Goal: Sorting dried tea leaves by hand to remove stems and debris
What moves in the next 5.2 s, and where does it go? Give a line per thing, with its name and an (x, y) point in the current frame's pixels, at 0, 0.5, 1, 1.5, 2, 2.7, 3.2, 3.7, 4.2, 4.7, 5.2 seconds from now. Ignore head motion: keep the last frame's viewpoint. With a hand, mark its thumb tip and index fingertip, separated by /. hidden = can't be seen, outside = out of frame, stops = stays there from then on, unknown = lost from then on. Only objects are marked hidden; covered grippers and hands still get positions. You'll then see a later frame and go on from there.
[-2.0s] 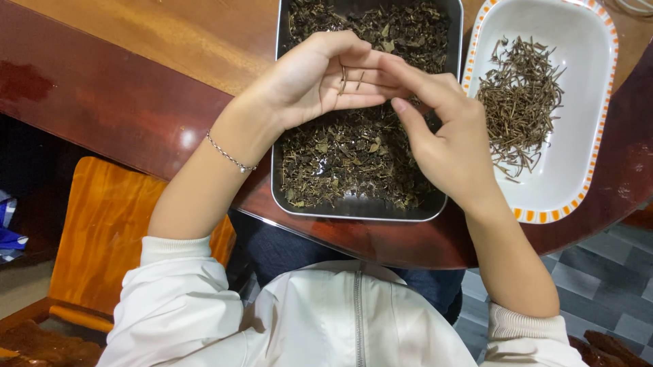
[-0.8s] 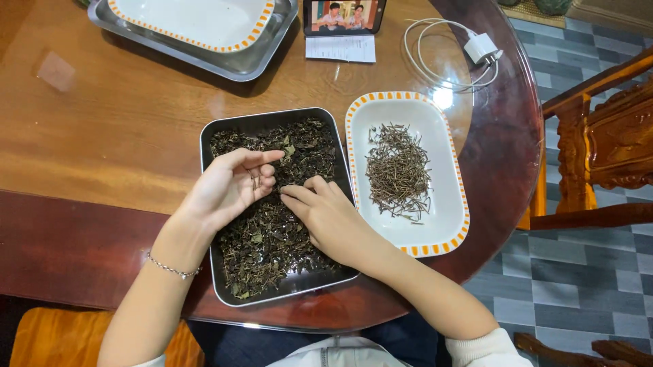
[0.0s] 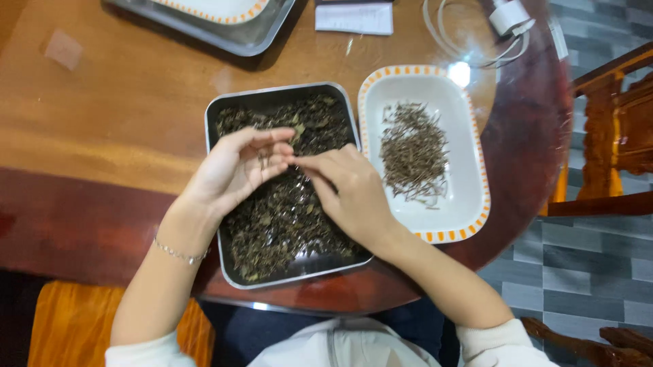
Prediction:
small bunch of tea stems: (262, 161) (251, 149) (252, 151) (258, 155) (275, 187) (248, 150) (253, 150) stops
left hand: (267, 135)/(292, 133) (242, 119)/(267, 114) (246, 125)/(274, 118) (260, 132)/(289, 126) (293, 153)/(309, 165) (247, 125)/(274, 116) (246, 126)/(275, 115) (247, 128)/(277, 117) (247, 129)/(277, 117) (249, 130)/(281, 120) (252, 131)/(281, 120)
right hand: (308, 171)/(295, 161) (309, 186)/(290, 179) (313, 185)/(300, 177) (317, 165)/(311, 166) (303, 175)/(295, 174) (301, 194)/(280, 187) (315, 204)/(279, 187) (322, 208)/(280, 186) stops

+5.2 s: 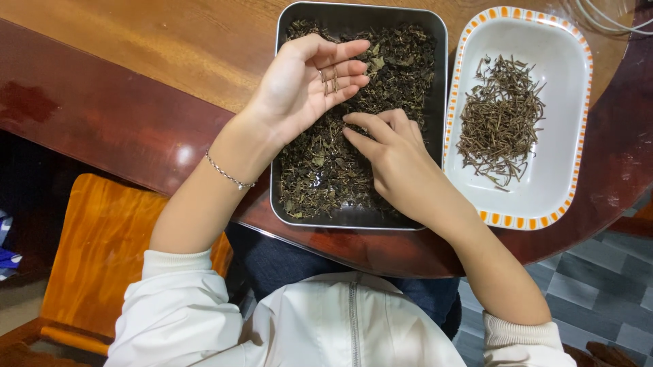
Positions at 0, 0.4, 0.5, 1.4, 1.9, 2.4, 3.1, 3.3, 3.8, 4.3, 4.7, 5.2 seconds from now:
small bunch of tea stems: (329, 81) (329, 83) (331, 84) (334, 85) (333, 86) (341, 96) (339, 88) (339, 89) (337, 87) (348, 108) (359, 119) (338, 82)
left hand: (335, 53)/(367, 47) (335, 53)/(370, 54) (337, 53)/(372, 56) (335, 51)/(374, 52) (336, 53)/(374, 52) (348, 58)/(359, 68) (341, 55)/(380, 59) (341, 55)/(382, 59) (340, 53)/(380, 57) (362, 70)/(390, 88) (373, 86)/(388, 100) (335, 50)/(378, 55)
right hand: (383, 162)/(345, 127) (387, 167)/(344, 132) (385, 167)/(341, 133) (402, 151)/(367, 128) (399, 155)/(364, 121) (392, 122)/(363, 96) (379, 131)/(374, 117) (380, 153)/(352, 134) (377, 139)/(364, 129) (380, 119)/(385, 98) (383, 117)/(388, 93) (396, 126)/(381, 115)

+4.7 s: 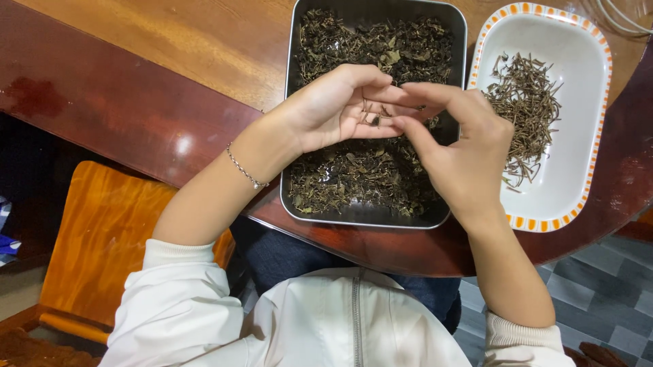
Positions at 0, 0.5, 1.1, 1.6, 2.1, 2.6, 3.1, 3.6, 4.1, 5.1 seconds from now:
small bunch of tea stems: (373, 115) (353, 76) (352, 72) (347, 70) (355, 82) (357, 91) (356, 89) (367, 107) (363, 109) hidden
left hand: (390, 82)/(404, 96) (353, 43)/(396, 49) (354, 37)/(383, 47) (352, 35)/(389, 43) (363, 46)/(400, 59) (370, 51)/(405, 67) (369, 52)/(403, 66) (380, 72)/(387, 84) (382, 80)/(407, 100) (361, 46)/(329, 61)
right hand: (400, 114)/(407, 89) (410, 124)/(396, 111) (370, 126)/(379, 113) (380, 125)/(384, 120) (413, 108)/(414, 101) (413, 100)/(416, 99) (413, 97)/(410, 92) (421, 98)/(399, 111) (417, 90)/(382, 85) (459, 94)/(412, 89)

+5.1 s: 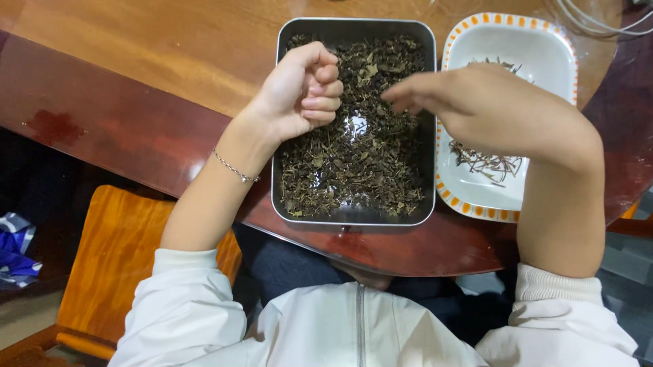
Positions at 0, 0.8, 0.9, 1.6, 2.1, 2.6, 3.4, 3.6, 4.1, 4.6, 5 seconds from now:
small bunch of tea stems: hidden (313, 82) (315, 82) (316, 84) (320, 87) (323, 91) (337, 116) (335, 110) (330, 98) (327, 97) (328, 93)
left hand: (338, 64)/(310, 78) (313, 50)/(349, 49) (314, 51)/(351, 50) (315, 52)/(354, 50) (320, 55)/(359, 55) (325, 60)/(365, 62) (368, 92)/(384, 84) (368, 92)/(381, 82) (345, 73)/(368, 63) (339, 77)/(370, 66) (340, 54)/(368, 57)
right hand: (426, 99)/(387, 98) (405, 176)/(353, 157) (397, 186)/(360, 174) (375, 165)/(341, 138) (367, 161)/(336, 151) (359, 153)/(352, 152) (373, 104)/(375, 103) (374, 98)/(376, 100) (386, 101)/(386, 106) (362, 148)/(353, 143) (351, 147)/(353, 145)

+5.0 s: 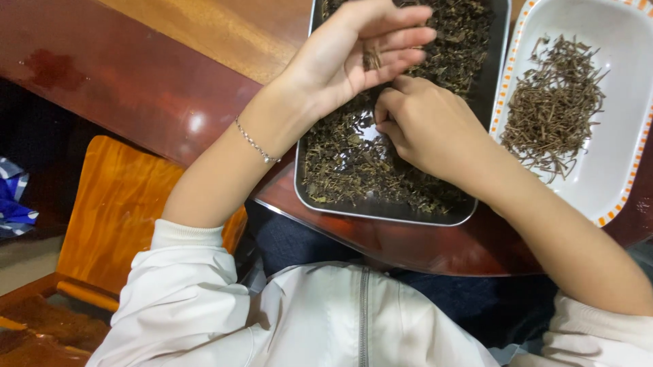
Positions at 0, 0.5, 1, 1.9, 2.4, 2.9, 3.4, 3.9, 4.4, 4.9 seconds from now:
small bunch of tea stems: (371, 57) (368, 56) (375, 67) (379, 65) (378, 63) (383, 78) (385, 84) (389, 84) (384, 70) (388, 71)
long dark tea stem: hidden hidden hidden hidden (353, 144) (421, 98) (422, 98) (417, 94) (392, 49) (396, 49)
left hand: (398, 8)/(428, 14) outside/(414, 12) (383, 24)/(424, 32) (386, 20)/(428, 28) (384, 20)/(426, 27) (395, 33)/(437, 56) (403, 41)/(442, 63) (403, 41)/(445, 65) (389, 24)/(438, 42) (393, 21)/(441, 41)
right hand: (386, 124)/(388, 122) (401, 113)/(393, 108) (394, 85)/(407, 79) (322, 156)/(318, 150) (356, 145)/(362, 139) (426, 108)/(424, 104) (430, 106)/(434, 92) (434, 87)/(434, 87) (343, 162)/(323, 155) (316, 170)/(312, 164)

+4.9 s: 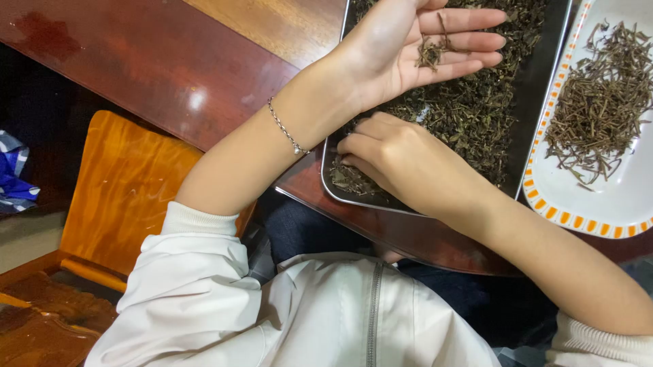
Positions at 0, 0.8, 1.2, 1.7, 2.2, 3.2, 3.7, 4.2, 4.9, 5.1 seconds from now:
small bunch of tea stems: (431, 53) (426, 50) (429, 53) (440, 91) (430, 45) (428, 46) (428, 30) (441, 53) (432, 74) (428, 71)
long dark tea stem: (443, 28) (439, 26) (442, 28) (460, 70) (439, 18) (438, 17) (438, 3) (454, 28) (446, 50) hidden
left hand: outside/(496, 21) outside/(495, 20) outside/(498, 23) (471, 41)/(496, 75) outside/(492, 18) outside/(498, 13) outside/(491, 6) (462, 12)/(492, 36) (455, 27)/(481, 54) (455, 23)/(483, 57)
right hand: (344, 159)/(339, 152) (433, 150)/(436, 147) (438, 134)/(445, 127) (483, 78)/(489, 88) (417, 136)/(419, 124) (400, 146)/(404, 140) (421, 129)/(421, 120) (453, 91)/(454, 77) (483, 57)/(474, 56) (575, 26)/(556, 23)

